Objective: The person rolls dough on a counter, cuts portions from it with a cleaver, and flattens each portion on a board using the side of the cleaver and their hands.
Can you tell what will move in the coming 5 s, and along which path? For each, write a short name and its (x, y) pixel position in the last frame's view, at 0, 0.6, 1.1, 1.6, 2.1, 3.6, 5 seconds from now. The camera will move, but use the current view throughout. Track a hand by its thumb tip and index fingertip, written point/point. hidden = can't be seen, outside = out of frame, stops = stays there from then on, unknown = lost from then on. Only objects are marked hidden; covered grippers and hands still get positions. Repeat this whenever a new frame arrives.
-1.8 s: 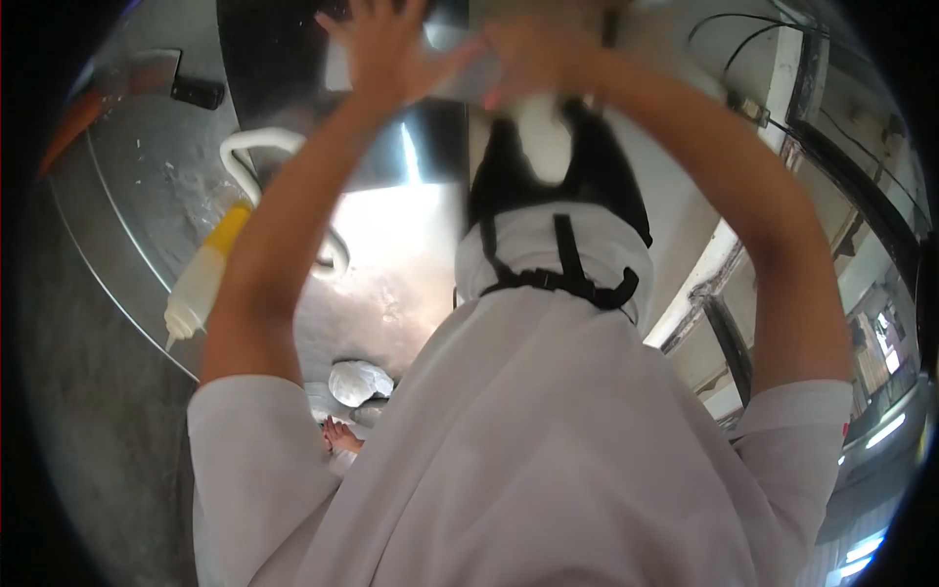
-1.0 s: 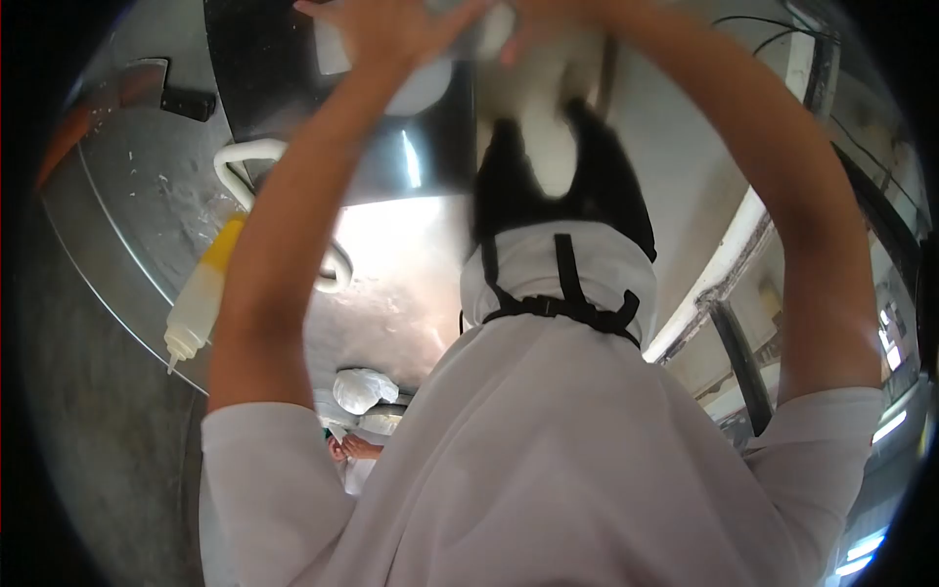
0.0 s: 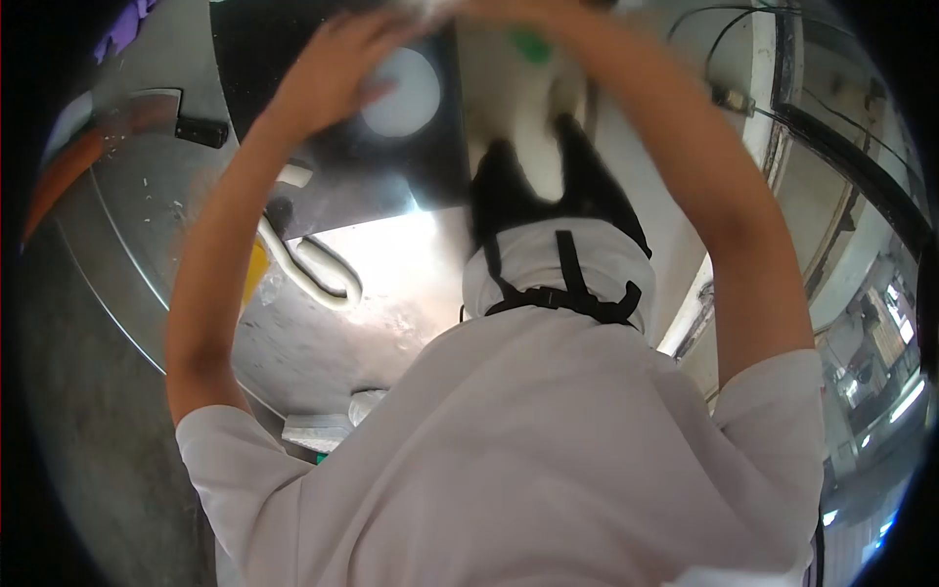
green-handled cleaver: (440, 9) (468, 178) (455, 68) (412, 9) (362, 25) outside outside
long white dough rope: (301, 279) (301, 279) (301, 279) (301, 279) (295, 277) (281, 240) (281, 240)
white dough portion: (401, 92) (379, 98) (247, 46) outside hidden hidden hidden
left hand: (386, 71)/(418, 20) (354, 74)/(354, 62) (244, 39)/(241, 38) (204, 14)/(185, 30) (321, 210)/(300, 225) (384, 109)/(365, 77) (450, 43)/(361, 28)
right hand: (424, 10)/outside (509, 204)/(511, 158) (503, 87)/(504, 58) (472, 1)/outside (410, 10)/outside (557, 9)/outside (529, 57)/(544, 52)

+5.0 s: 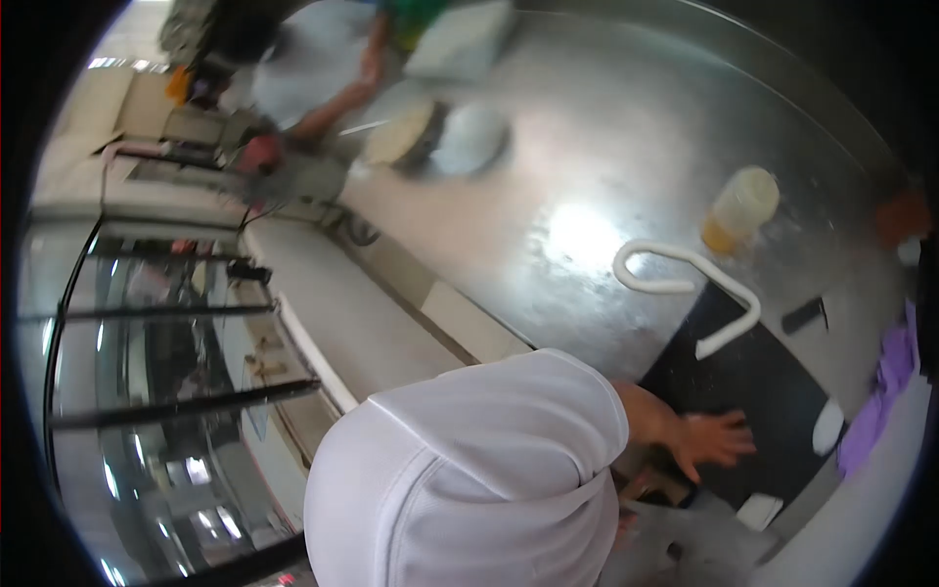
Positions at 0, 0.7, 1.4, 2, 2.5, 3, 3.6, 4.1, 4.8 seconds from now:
green-handled cleaver: (701, 522) (680, 443) (709, 459) (670, 445) (682, 457) (699, 464) (700, 472) (678, 461) (645, 444)
white dough portion: hidden hidden (704, 462) (704, 462) (704, 462) (704, 462) (704, 462) (704, 462) (742, 461)
left hand: (695, 485)/(737, 457) (683, 467)/(733, 458) (708, 475)/(754, 480) (674, 467)/(713, 485) (680, 477)/(728, 485) (701, 485)/(750, 488) (710, 480)/(756, 488) unknown
right hand: (655, 495)/(649, 497) (649, 454)/(669, 470) (678, 450)/(689, 469) (649, 445)/(667, 462) (648, 464)/(669, 477) (667, 477)/(692, 485) (674, 475)/(700, 480) unknown

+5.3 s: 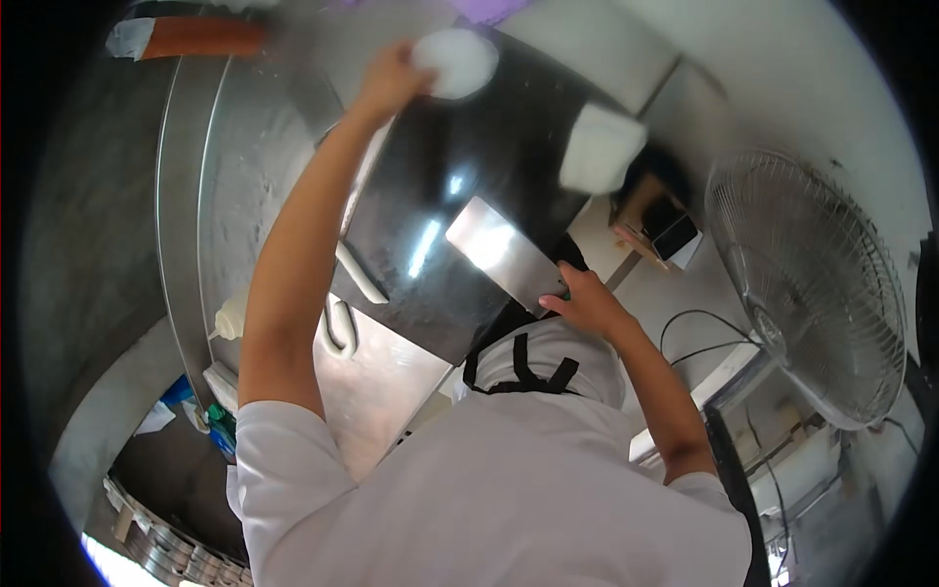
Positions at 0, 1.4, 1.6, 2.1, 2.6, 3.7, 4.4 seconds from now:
green-handled cleaver: (516, 261) (477, 295) (588, 320) (622, 265) (673, 152) (483, 320) (480, 304)
white dough portion: hidden (403, 343) (456, 320) (473, 314) hidden hidden hidden
left hand: (437, 69)/(423, 56) (425, 317)/(412, 311) (472, 297)/(467, 285) (518, 280)/(507, 236) (528, 302)/(501, 250) (484, 275)/(441, 232) (514, 299)/(527, 240)
right hand: (544, 298)/(557, 277) (493, 332)/(503, 310) (569, 356)/(582, 345) (607, 300)/(608, 295) (642, 179)/(637, 195) (505, 336)/(525, 324) (482, 334)/(513, 299)

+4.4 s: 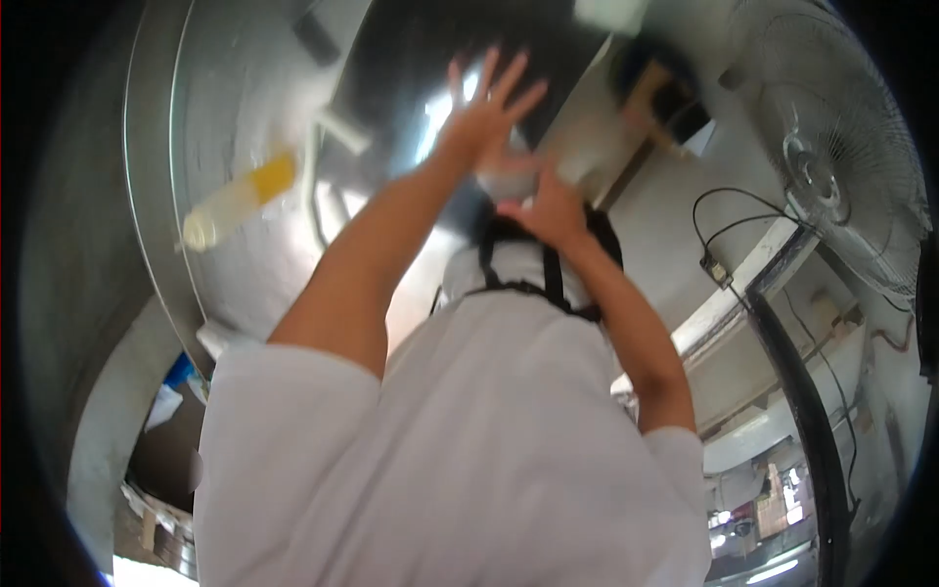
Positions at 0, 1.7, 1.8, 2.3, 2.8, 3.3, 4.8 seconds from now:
green-handled cleaver: (496, 158) (526, 109) (527, 125) (519, 135) (603, 122) (511, 179) (563, 68)
white dough portion: hidden (499, 152) (499, 152) (499, 152) (499, 152) (482, 160) outside
left hand: (535, 150)/(544, 78) (561, 90)/(536, 11) (556, 108)/(543, 27) (530, 126)/(546, 55) (503, 119)/(556, 81) (482, 133)/(492, 123) outside
right hand: (501, 195)/(533, 154) (561, 142)/(562, 94) (555, 155)/(561, 105) (531, 178)/(548, 130) (573, 69)/(583, 37) (510, 214)/(534, 191) (611, 95)/(618, 83)

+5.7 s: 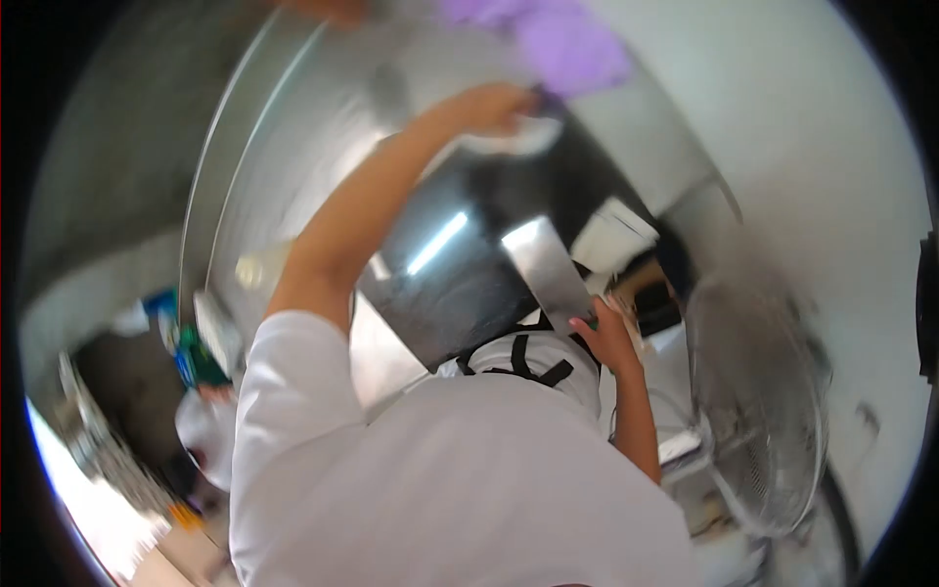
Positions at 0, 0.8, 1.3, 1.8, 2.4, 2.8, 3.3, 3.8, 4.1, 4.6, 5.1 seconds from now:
green-handled cleaver: (552, 285) (505, 294) (484, 333) (467, 312) (421, 318) (467, 316) (588, 355) (633, 230) (619, 247) (558, 370) (476, 323)
long white dough rope: (379, 267) (379, 267) (379, 267) (348, 259) (334, 276) stops
white dough portion: hidden hidden hidden hidden (401, 316) (402, 326) (470, 326) (467, 332) (466, 336) (463, 343) hidden
stack of round dough wrappers: (516, 136) (199, 354) hidden hidden hidden hidden hidden hidden hidden hidden hidden
left hand: (513, 125)/(519, 112) (186, 378)/(192, 373) (359, 322)/(342, 317) (374, 275)/(365, 273) (400, 323)/(388, 317) (395, 326)/(394, 324) (466, 323)/(471, 300) (514, 322)/(493, 276) (513, 323)/(493, 283) (512, 316)/(503, 276) (503, 328)/(512, 280)
right hand: (568, 325)/(578, 305) (510, 328)/(523, 306) (488, 366)/(498, 351) (483, 345)/(495, 329) (448, 324)/(444, 307) (476, 352)/(489, 332) (569, 381)/(576, 379) (634, 251)/(630, 267) (613, 264)/(610, 283) (534, 384)/(541, 390) (481, 357)/(509, 338)

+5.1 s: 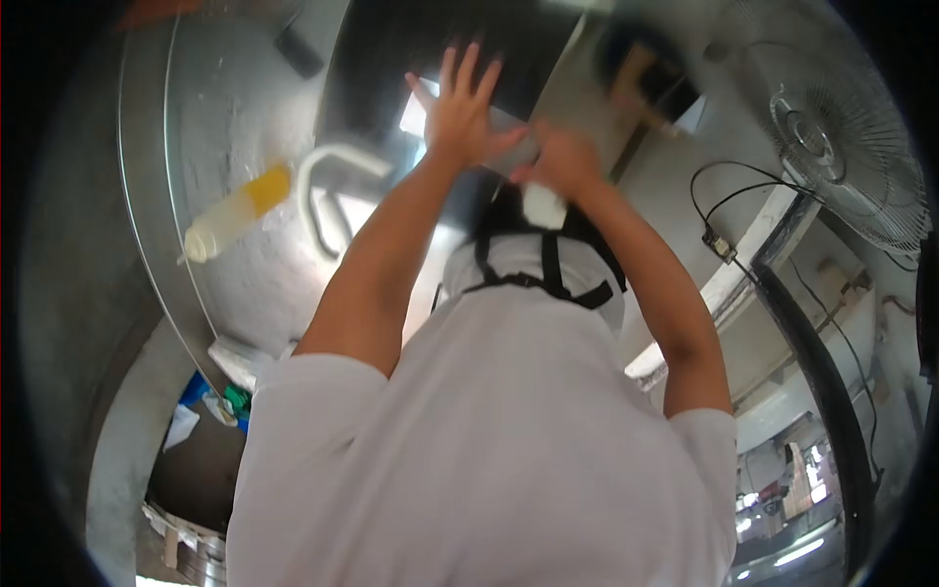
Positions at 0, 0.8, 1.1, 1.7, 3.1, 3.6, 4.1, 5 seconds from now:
green-handled cleaver: (487, 135) (490, 134) (510, 89) (515, 132) (517, 85) (514, 130) (543, 203) (483, 81)
white dough portion: hidden hidden (479, 134) (479, 134) (479, 134) (475, 139) (460, 90) outside
left hand: (522, 125)/(498, 60) (532, 121)/(536, 44) (550, 90)/(535, 8) (551, 117)/(528, 38) (534, 68)/outside (486, 115)/(515, 97) (453, 76)/(457, 61) (366, 159)/(346, 156)
right hand: (516, 173)/(536, 135) (501, 164)/(526, 127) (518, 136)/(542, 93) (535, 168)/(549, 118) (534, 109)/(546, 62) (518, 166)/(534, 142) (571, 235)/(582, 218) (537, 88)/(535, 70)

